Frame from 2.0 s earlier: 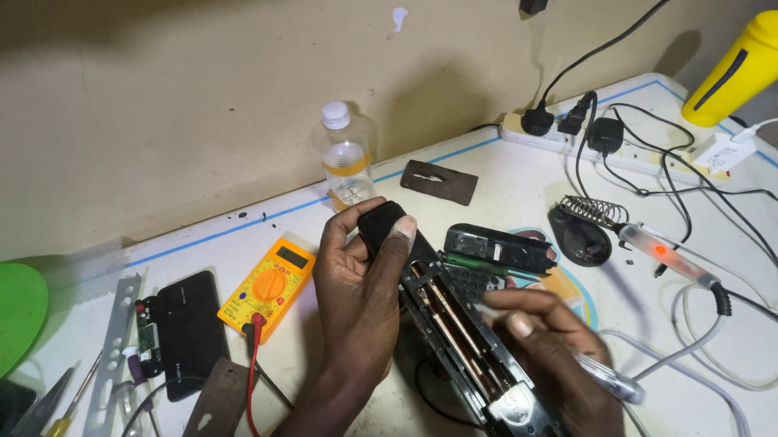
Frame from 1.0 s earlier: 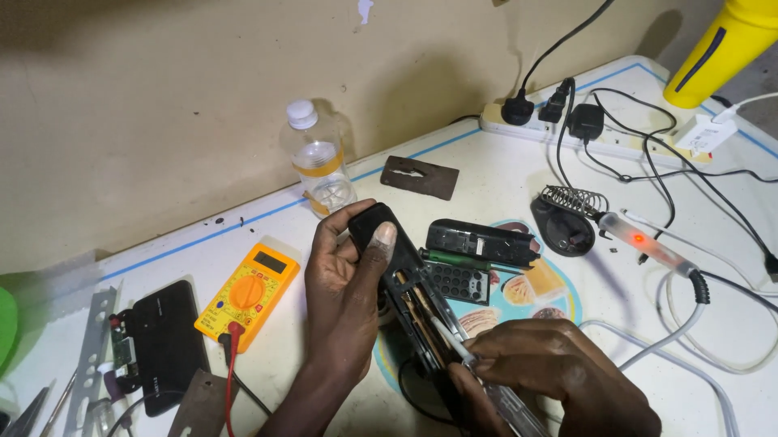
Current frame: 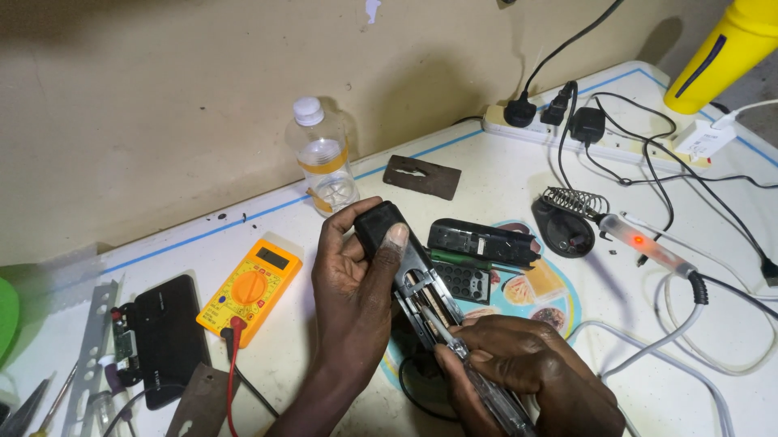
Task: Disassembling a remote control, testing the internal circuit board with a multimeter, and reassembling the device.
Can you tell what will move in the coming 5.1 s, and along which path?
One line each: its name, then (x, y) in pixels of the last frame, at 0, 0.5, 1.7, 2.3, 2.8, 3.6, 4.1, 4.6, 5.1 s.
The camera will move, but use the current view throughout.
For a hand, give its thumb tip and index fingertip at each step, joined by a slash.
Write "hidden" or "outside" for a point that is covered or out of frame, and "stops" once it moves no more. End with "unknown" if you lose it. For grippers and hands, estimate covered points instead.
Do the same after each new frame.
black remote control body with circuit board: (430, 316) (431, 316) (426, 323) (428, 328) (403, 329) (403, 334) (397, 338) (385, 336) (385, 334)
clear-handled tester screwdriver: (469, 368) (465, 366) (458, 366) (458, 371) (429, 380) (432, 374) (497, 348) (440, 358) (444, 363)
left hand: (401, 233)/(381, 206) (402, 233)/(380, 206) (380, 233)/(380, 227) (385, 234)/(386, 230) (369, 231)/(375, 223) (364, 226)/(418, 235) (354, 225)/(416, 233) (341, 225)/(408, 226) (330, 224)/(413, 221)
right hand: (439, 345)/(482, 363) (435, 343)/(467, 366) (436, 350)/(456, 379) (441, 358)/(451, 381) (404, 367)/(424, 390) (428, 370)/(420, 352) (455, 365)/(440, 336) (390, 431)/(377, 390) (355, 329)/(350, 272)

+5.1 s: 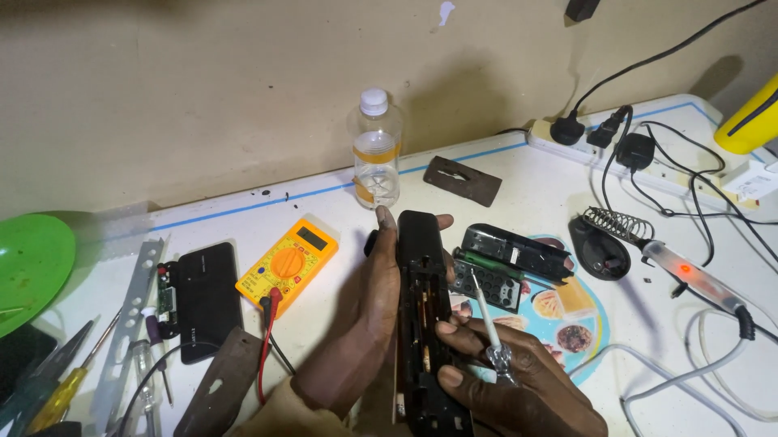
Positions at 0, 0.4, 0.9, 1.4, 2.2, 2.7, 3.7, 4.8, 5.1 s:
black remote control body with circuit board: (425, 323) (420, 323) (418, 325) (416, 325) (409, 322) (410, 321) (427, 317) (430, 318) (437, 322)
clear-handled tester screwdriver: (498, 352) (484, 353) (481, 354) (482, 357) (471, 362) (473, 363) hidden (497, 313) (499, 314)
left hand: (377, 212)/(454, 221) (369, 207)/(449, 222) (382, 211)/(451, 228) (380, 216)/(447, 228) (377, 212)/(449, 237) (381, 202)/(451, 235) (392, 205)/(438, 213) (370, 205)/(426, 218) (382, 205)/(428, 217)
right hand: (413, 309)/(414, 256) (404, 334)/(412, 280) (430, 392)/(441, 339) (438, 381)/(434, 334) (427, 393)/(431, 337) (431, 398)/(433, 342) (456, 345)/(438, 312) (471, 337)/(450, 291) (473, 340)/(451, 293)

